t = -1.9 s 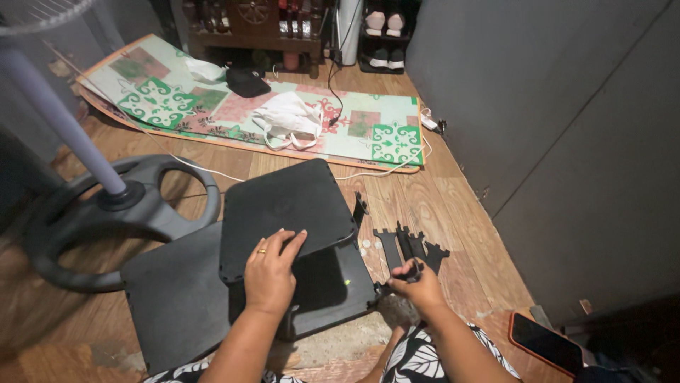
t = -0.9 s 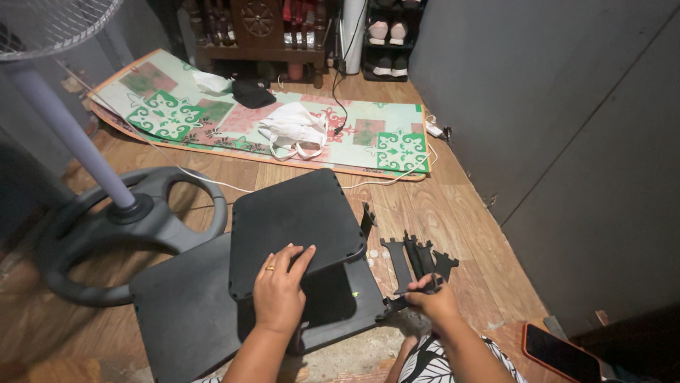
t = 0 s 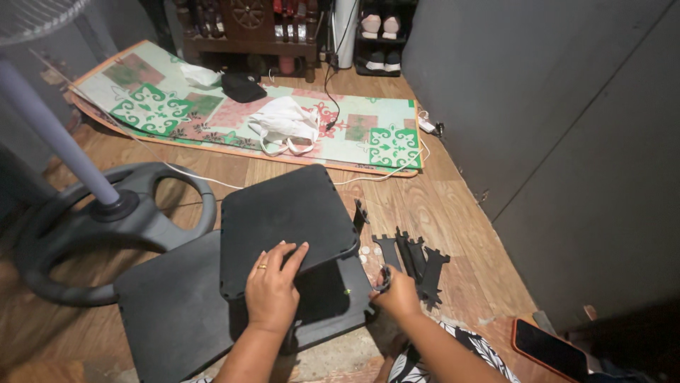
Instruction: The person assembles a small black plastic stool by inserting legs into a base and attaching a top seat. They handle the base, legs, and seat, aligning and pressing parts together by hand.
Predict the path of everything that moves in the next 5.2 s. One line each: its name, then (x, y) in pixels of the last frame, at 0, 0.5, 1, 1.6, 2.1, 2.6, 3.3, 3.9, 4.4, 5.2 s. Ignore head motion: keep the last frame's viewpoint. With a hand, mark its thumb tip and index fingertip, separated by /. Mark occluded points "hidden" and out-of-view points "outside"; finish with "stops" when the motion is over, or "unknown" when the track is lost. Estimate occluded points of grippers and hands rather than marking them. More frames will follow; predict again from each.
black square stool seat panel: (287, 227) (288, 226) (280, 229) (319, 233) (326, 238) (320, 239) (319, 248) stops
black square stool base panel: (327, 298) (327, 298) (319, 294) (353, 307) (339, 322) stops
left hand: (287, 275)/(304, 245) (287, 276)/(304, 246) (271, 261)/(289, 235) (324, 271)/(336, 249) (331, 290)/(343, 262) (267, 336)/(267, 303) (275, 306)/(276, 313) (263, 307)/(274, 294) (265, 304)/(277, 297) (270, 299)/(255, 287)
right hand: (372, 295)/(383, 285) (376, 268)/(382, 277) (377, 265)/(381, 274) (401, 267)/(390, 252) (392, 266)/(384, 253) (402, 261)/(393, 249) (399, 263)/(390, 251) (397, 266)/(387, 257) stops

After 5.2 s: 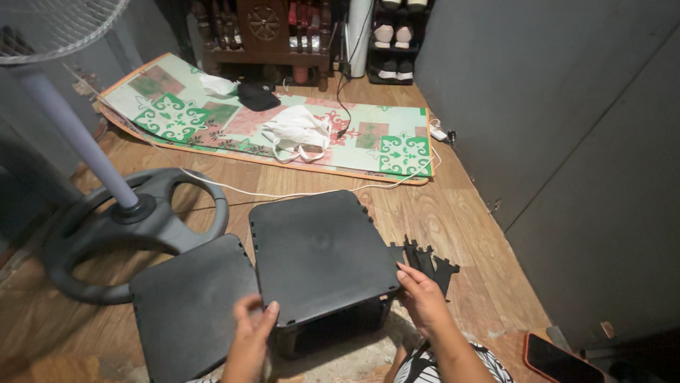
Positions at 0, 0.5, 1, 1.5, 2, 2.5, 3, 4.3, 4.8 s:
black plastic stool leg: (386, 307) (389, 303) (391, 299) (388, 297) (388, 296) (391, 296) (390, 292) hidden hidden
left hand: (276, 302)/(262, 290) (374, 294)/(402, 249) (383, 294)/(396, 253) (377, 287)/(390, 254) (377, 282)/(394, 253) (381, 287)/(397, 260) (377, 283)/(394, 254) (377, 293)/(396, 271) (379, 288)/(400, 262)
right hand: (400, 274)/(394, 263) (403, 274)/(394, 261) (383, 307)/(390, 292) (381, 305)/(385, 280) (382, 303)/(392, 279) (385, 303)/(389, 274) (382, 302)/(391, 277) (380, 301)/(383, 278) (383, 303)/(384, 277)

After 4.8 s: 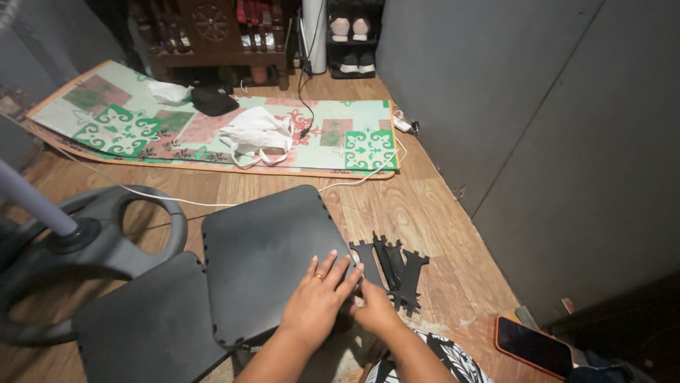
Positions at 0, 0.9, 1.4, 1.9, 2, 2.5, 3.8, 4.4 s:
black square stool seat panel: (275, 262) (256, 266) (254, 228) (248, 205) (247, 210) (238, 224) (243, 230) (250, 232)
black square stool base panel: hidden hidden (283, 341) (282, 367) (280, 361) (289, 375) outside outside
black plastic stool leg: hidden (338, 308) (357, 269) (358, 326) (359, 331) (368, 344) hidden (389, 356)
black plastic stool leg: hidden (245, 356) (266, 303) (267, 310) (271, 304) (271, 313) stops
black plastic stool leg: hidden (308, 227) hidden hidden hidden hidden (317, 318) (317, 319)
black plastic stool leg: hidden hidden (207, 266) (184, 283) (181, 275) (179, 293) (189, 306) (193, 301)
left hand: (337, 295)/(356, 265) (248, 359)/(231, 320) (286, 296)/(281, 286) (298, 274)/(292, 263) (306, 277)/(295, 267) (308, 270)/(297, 263) (308, 258)/(298, 258) (308, 251)/(299, 253)
right hand: (349, 307)/(348, 279) (283, 339)/(249, 294) (284, 265)/(255, 245) (314, 213)/(308, 199) (312, 222)/(306, 210) (313, 237)/(297, 220) (326, 238)/(302, 208) (324, 242)/(293, 212)

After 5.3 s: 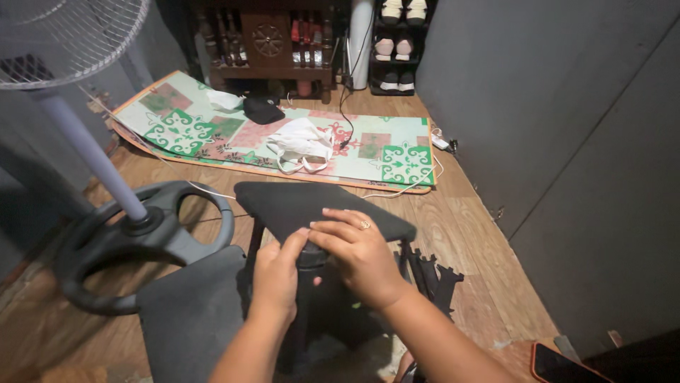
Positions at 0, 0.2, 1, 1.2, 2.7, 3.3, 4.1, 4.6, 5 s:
black square stool seat panel: (321, 216) (313, 220) (299, 264) (301, 259) (285, 252) stops
black square stool base panel: (335, 319) (328, 323) (318, 330) stops
black plastic stool leg: (406, 266) (393, 260) (370, 306) (370, 304) (376, 318) (374, 322) (375, 330) (374, 339) (375, 342)
black plastic stool leg: (303, 309) (299, 309) (258, 348) stops
left hand: (301, 230)/(314, 233) (294, 246)/(304, 243) (254, 304)/(228, 280) (299, 302)/(286, 253) (314, 281)/(339, 233) (312, 285)/(337, 239) (315, 290)/(338, 241) (318, 292)/(338, 246) (319, 291)/(340, 247)
right hand: (331, 258)/(309, 232) (329, 268)/(314, 240) (363, 311)/(361, 283) (361, 311)/(359, 282) (385, 303)/(384, 302) (389, 310)/(387, 307) (388, 322)/(386, 319) (391, 342)/(386, 339) (392, 342)/(388, 341)

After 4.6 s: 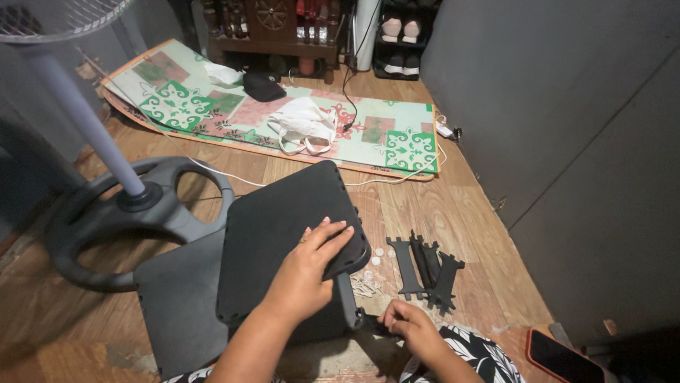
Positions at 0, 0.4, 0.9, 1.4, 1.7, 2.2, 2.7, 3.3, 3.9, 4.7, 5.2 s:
black square stool seat panel: (291, 238) (292, 239) (292, 238) (290, 240) (291, 238) (293, 239) (291, 241) (293, 247) (299, 249) stops
black plastic stool leg: (376, 324) (375, 327) (368, 313) (373, 315) (377, 320) (371, 327) (357, 311) (374, 301) (384, 300) stops
left hand: (327, 277)/(350, 231) (327, 276)/(351, 232) (324, 278)/(351, 233) (327, 280)/(350, 235) (327, 279)/(353, 237) (329, 280)/(353, 236) (326, 280)/(352, 239) (336, 293)/(364, 263) (335, 299)/(367, 275) stops
right hand: (393, 328)/(388, 325) (394, 329)/(390, 327) (380, 304)/(373, 308) (382, 307)/(379, 308) (397, 321)/(396, 321) (395, 335)/(394, 334) (370, 303)/(365, 307) (373, 281)/(362, 277) (369, 284)/(357, 282) (371, 284)/(357, 283) (372, 274)/(360, 278)

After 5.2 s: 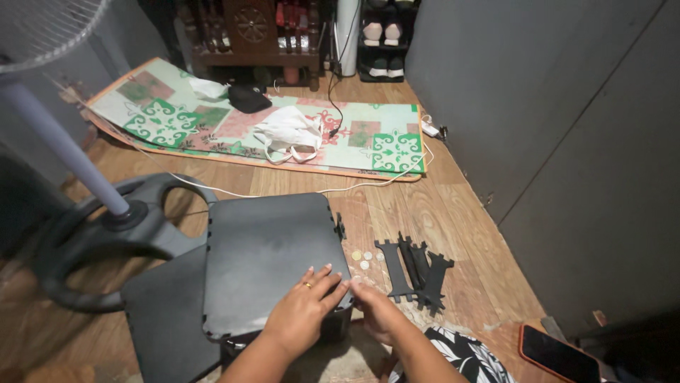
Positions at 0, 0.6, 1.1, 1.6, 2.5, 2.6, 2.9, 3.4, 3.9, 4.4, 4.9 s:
black square stool seat panel: (274, 263) (278, 262) (279, 263) (276, 263) (277, 260) (280, 261) (279, 259) (284, 250) stops
black plastic stool leg: (354, 309) (344, 324) (351, 312) (354, 311) (313, 329) stops
black plastic stool leg: (231, 352) (231, 352) (231, 352) (231, 352) (231, 352) (231, 352) (233, 348) (242, 331) (239, 336) (240, 338) (227, 345)
left hand: (314, 312)/(345, 282) (261, 310)/(244, 269) (331, 325)/(348, 286) (323, 314)/(344, 293) (211, 320)/(224, 312) (209, 322)/(220, 312) (234, 352)/(231, 312) (258, 332)/(251, 309) (257, 341)/(249, 306) (259, 343)/(257, 312) (233, 311)/(253, 304)
right hand: (353, 282)/(342, 287) (357, 294)/(345, 287) (358, 292)/(347, 287) (355, 296)/(347, 292) (353, 292)/(350, 287) (360, 283)/(364, 277) (274, 332)/(273, 338) (286, 293)/(283, 294) (294, 292)/(289, 294) (291, 300)/(286, 302) (292, 303)/(288, 306)

